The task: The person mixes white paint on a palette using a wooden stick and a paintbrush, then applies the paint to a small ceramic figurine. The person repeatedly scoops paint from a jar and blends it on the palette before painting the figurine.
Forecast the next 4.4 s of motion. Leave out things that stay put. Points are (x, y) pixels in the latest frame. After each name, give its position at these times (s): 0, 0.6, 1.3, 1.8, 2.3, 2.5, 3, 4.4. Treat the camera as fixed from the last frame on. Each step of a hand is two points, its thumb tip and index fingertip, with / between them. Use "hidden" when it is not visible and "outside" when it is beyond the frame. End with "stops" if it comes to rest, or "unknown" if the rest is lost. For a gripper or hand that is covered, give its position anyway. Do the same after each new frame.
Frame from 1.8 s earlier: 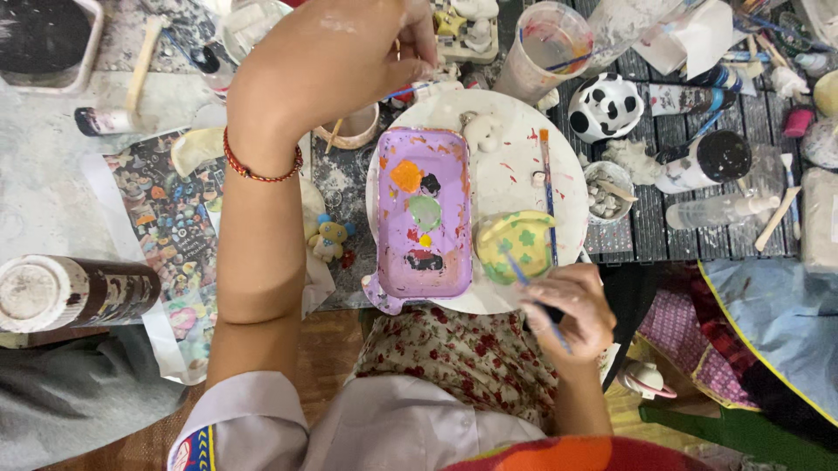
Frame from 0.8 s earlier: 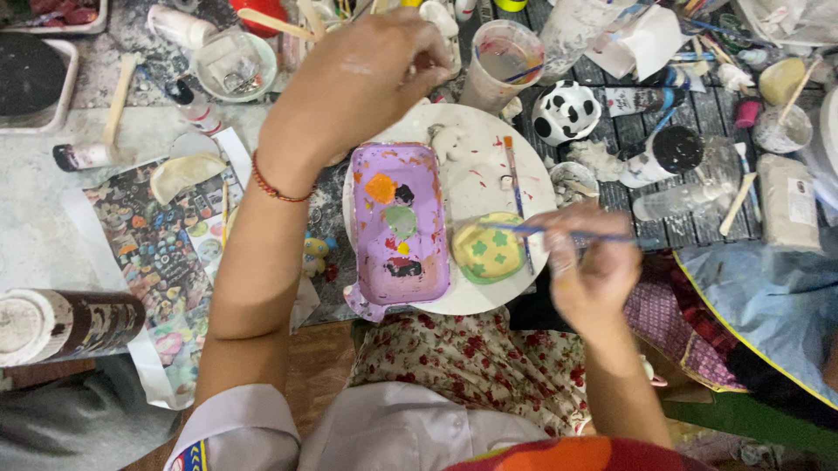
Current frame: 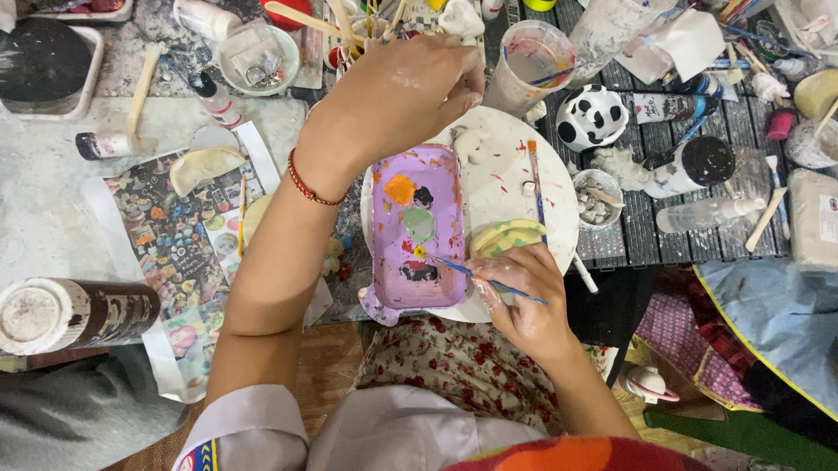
thin blue paintbrush: (484, 279) (444, 312) (414, 317) (546, 299) (753, 285) (770, 187) (678, 49) outside
left hand: (472, 99)/(459, 89) (423, 121)/(414, 112) (403, 120)/(396, 108) (505, 131)/(507, 116) (587, 115)/(568, 99) (600, 77)/(601, 70) (566, 13)/(553, 1) outside
right hand: (474, 280)/(482, 272) (439, 309)/(443, 300) (423, 311)/(428, 304) (544, 300)/(552, 290) (782, 260)/(756, 251) (747, 177)/(754, 173) (649, 61)/(673, 72) outside

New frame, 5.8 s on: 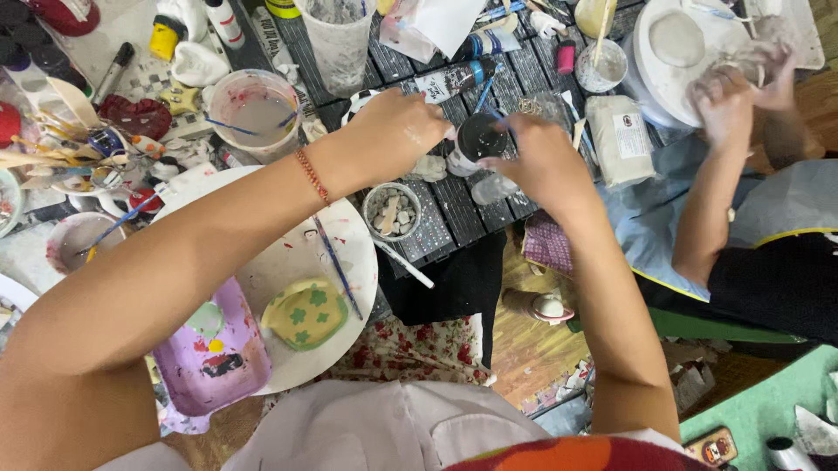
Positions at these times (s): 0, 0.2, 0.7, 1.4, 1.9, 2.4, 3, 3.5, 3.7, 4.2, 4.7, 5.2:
thin blue paintbrush: (499, 118) (483, 97) (443, 81) (290, 136) (127, 135) outside (392, 55) (494, 85) (414, 89) (234, 74) (148, 167) (246, 149)
white paint jar: (470, 150) (470, 150) (470, 150) (470, 150) (470, 150) (470, 150) (470, 150) (477, 137) (387, 134) (231, 137) (139, 209) (206, 194)
black jar lid: (481, 136) (481, 136) (481, 136) (481, 136) (481, 136) (481, 136) (481, 136) (490, 122) (414, 108) (251, 105) (152, 181) (225, 171)
left hand: (421, 142)/(434, 140) (425, 134)/(425, 135) (313, 109)/(309, 106) (269, 201)/(261, 157) (14, 283)/outside (92, 229)/(76, 227) (194, 133)/(182, 134) (404, 160)/(396, 114) (416, 176)/(384, 65) (297, 181)/(243, 82) (245, 217)/(167, 119) (276, 218)/(213, 99)
right hand: (490, 166)/(503, 133) (476, 159)/(489, 115) (428, 120)/(445, 85) (287, 163)/(282, 134) (141, 168)/(136, 144) (222, 38)/(210, 18) (453, 126)/(475, 84) (480, 146)/(500, 98) (404, 131)/(428, 82) (237, 139)/(260, 83) (192, 219)/(98, 139) (285, 207)/(209, 145)

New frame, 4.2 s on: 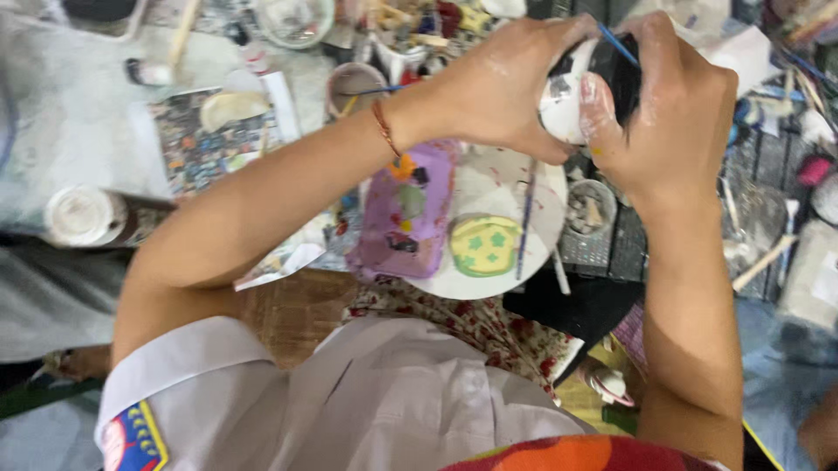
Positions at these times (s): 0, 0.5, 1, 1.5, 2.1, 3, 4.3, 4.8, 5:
thin blue paintbrush: (618, 44) (516, 84) (566, 111) (607, 143) (624, 142) (662, 221) (512, 200) (508, 198) (545, 199)
white paint jar: (570, 94) (466, 114) (503, 130) (542, 156) (558, 149) (532, 212) (496, 114) (503, 112) (495, 104)
black jar lid: (615, 79) (502, 99) (539, 121) (575, 154) (590, 144) (624, 187) (555, 52) (559, 52) (553, 41)
left hand: (561, 158)/(594, 52) (508, 162)/(520, 50) (524, 178)/(559, 53) (545, 193)/(577, 99) (557, 191)/(585, 96) (495, 258)/(577, 190) (475, 174)/(530, 72) (483, 176)/(533, 73) (479, 170)/(524, 63)
right hand: (579, 99)/(619, 62) (502, 143)/(503, 41) (550, 175)/(538, 89) (567, 195)/(580, 104) (578, 188)/(604, 101) (597, 235)/(674, 185) (542, 191)/(539, 191) (536, 190)/(532, 182) (581, 195)/(581, 200)

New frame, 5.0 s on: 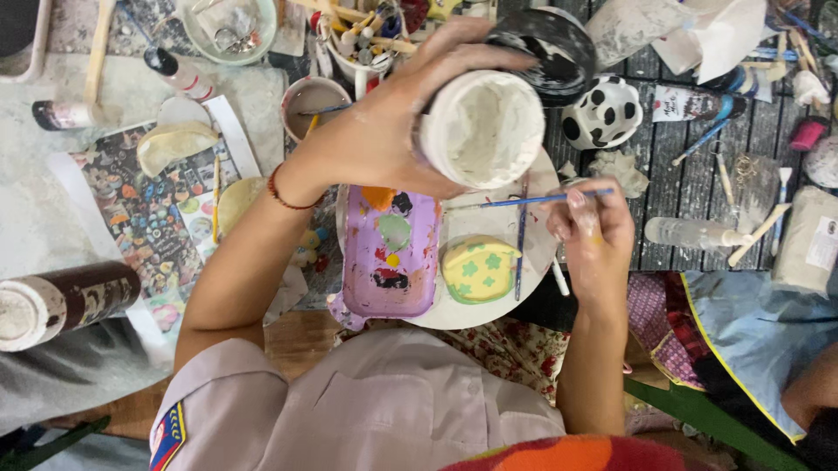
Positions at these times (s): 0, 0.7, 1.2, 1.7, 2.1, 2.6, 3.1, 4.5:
thin blue paintbrush: (534, 200) (530, 192) (515, 133) (498, 67) (482, 44) outside outside outside
white paint jar: (481, 130) (477, 187) (460, 140) (471, 151) (466, 146) (439, 112) (406, 51) outside
black jar lid: (543, 55) (551, 147) (517, 75) (525, 82) (517, 76) (486, 35) outside outside
left hand: (466, 190)/(508, 75) (455, 248)/(528, 159) (461, 208)/(501, 101) (470, 214)/(510, 98) (464, 208)/(503, 97) (448, 175)/(473, 60) (426, 109)/outside outside
right hand: (572, 194)/(573, 199) (523, 186)/(540, 186) (604, 206)/(613, 191) (619, 238)/(629, 228) (586, 257)/(622, 229) (596, 241)/(615, 222) (551, 205)/(559, 178) outside

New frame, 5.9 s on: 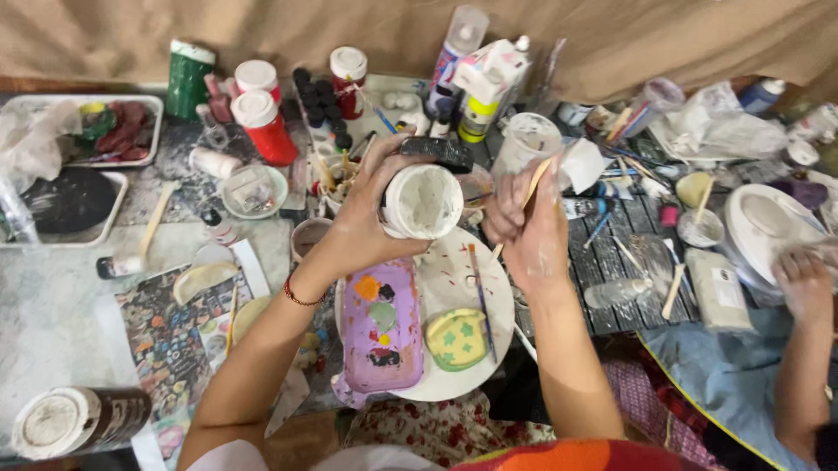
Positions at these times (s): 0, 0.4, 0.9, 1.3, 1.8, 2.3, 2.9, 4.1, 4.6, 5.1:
thin blue paintbrush: (385, 119) (418, 161) (428, 183) (430, 193) (424, 154) (440, 158) (465, 175) (475, 175) (483, 185) (476, 179)
white paint jar: (422, 203) (456, 252) (468, 282) (467, 278) (460, 237) (458, 250) (469, 270) stops
black jar lid: (435, 153) (473, 202) (491, 237) (489, 235) (477, 191) (488, 207) (503, 232) (509, 237) stops
flat wooden stick: (524, 203) (577, 317) (576, 341) (580, 368) (520, 300) (503, 303) (498, 307) (500, 299) (496, 290) (516, 302)
left hand: (427, 244)/(427, 161) (471, 275)/(460, 218) (479, 294)/(475, 245) (468, 275)/(473, 242) (463, 251)/(454, 211) (464, 290)/(470, 219) (464, 309)/(488, 239) (460, 318)/(499, 245) stops
right hand: (555, 163)/(522, 199) (581, 324)/(592, 280) (576, 366)/(590, 350) (580, 369)/(599, 372) (540, 330)/(551, 322) (508, 319)/(526, 320) (494, 310)/(508, 306) (503, 306)/(513, 300) (505, 302)/(512, 295) (536, 326)/(544, 315)

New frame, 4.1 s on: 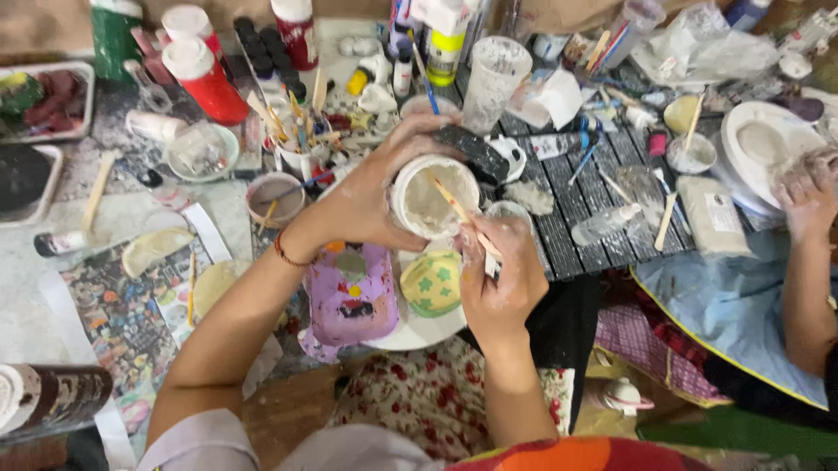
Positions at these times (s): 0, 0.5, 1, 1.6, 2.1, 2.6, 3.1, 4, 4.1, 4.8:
white paint jar: (433, 196) (438, 197) (433, 193) (419, 150) (460, 168) (473, 171) stops
black jar lid: (471, 153) (475, 152) (470, 147) (442, 100) (481, 121) (503, 128) (500, 135) stops
flat wooden stick: (465, 218) (462, 212) (483, 221) (526, 275) (423, 316) (443, 332) (420, 329) stops
left hand: (430, 252)/(460, 162) (433, 250)/(463, 160) (431, 246)/(457, 158) (414, 196)/(413, 110) (442, 211)/(453, 128) (450, 215)/(454, 130) (465, 216)/(459, 136) (451, 218)/(456, 139) stops
right hand: (470, 228)/(479, 218) (473, 226)/(480, 215) (506, 243)/(515, 233) (575, 331)/(576, 326) (458, 355)/(467, 346) (461, 363)/(464, 353) (452, 359)/(447, 353) stops

